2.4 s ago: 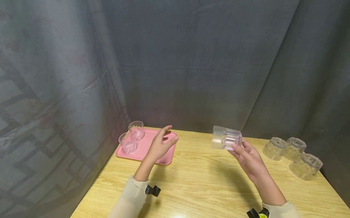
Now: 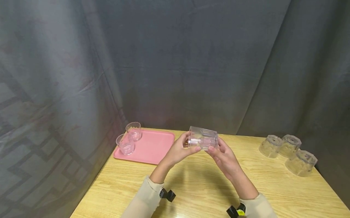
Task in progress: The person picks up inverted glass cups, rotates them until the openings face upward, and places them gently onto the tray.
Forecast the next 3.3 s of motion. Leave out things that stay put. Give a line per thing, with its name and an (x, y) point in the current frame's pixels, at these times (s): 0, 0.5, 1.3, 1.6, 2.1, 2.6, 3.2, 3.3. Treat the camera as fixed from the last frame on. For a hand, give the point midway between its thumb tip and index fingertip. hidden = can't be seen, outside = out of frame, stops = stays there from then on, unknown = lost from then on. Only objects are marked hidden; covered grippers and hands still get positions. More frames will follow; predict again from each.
clear glass cup: (203, 138) (202, 138) (200, 137) (195, 136) (187, 135) (179, 135) (170, 134) hidden
left hand: (200, 140) (199, 140) (196, 138) (192, 138) (184, 136) (176, 136) (168, 135) unknown
right hand: (211, 141) (212, 142) (214, 142) (218, 141) (228, 139) (236, 140) (249, 139) unknown

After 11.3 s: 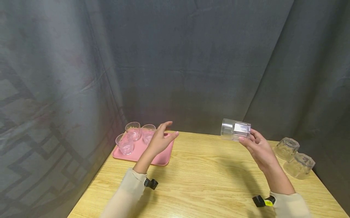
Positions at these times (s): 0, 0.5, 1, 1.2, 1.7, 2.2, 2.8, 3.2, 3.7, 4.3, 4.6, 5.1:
clear glass cup: (236, 130) (229, 130) (222, 130) (219, 130) (213, 131) (205, 132) (202, 133) (201, 134) (202, 134) (202, 134) (198, 134) (193, 134)
left hand: (176, 128) (183, 129) (189, 130) (190, 131) (195, 134) (198, 135) (199, 136) (197, 138) (197, 137) (197, 138) (193, 137) (189, 137)
right hand: (246, 134) (238, 135) (232, 134) (228, 134) (222, 135) (214, 136) (210, 137) (210, 138) (210, 139) (212, 138) (215, 138) (220, 139)

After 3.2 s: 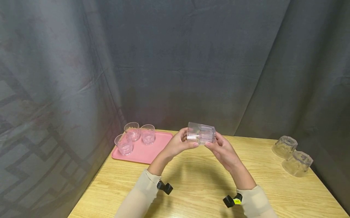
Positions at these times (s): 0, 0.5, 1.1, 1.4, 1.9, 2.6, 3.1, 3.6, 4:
clear glass cup: (201, 133) (201, 133) (201, 133) (197, 133) (193, 134) (184, 135) (176, 137) (169, 138) (164, 138)
left hand: (197, 137) (196, 137) (196, 137) (193, 137) (188, 137) (180, 137) (173, 138) (166, 139) (160, 139)
right hand: (209, 138) (209, 138) (211, 138) (214, 137) (220, 138) (230, 139) (239, 140) (248, 142) (258, 144)

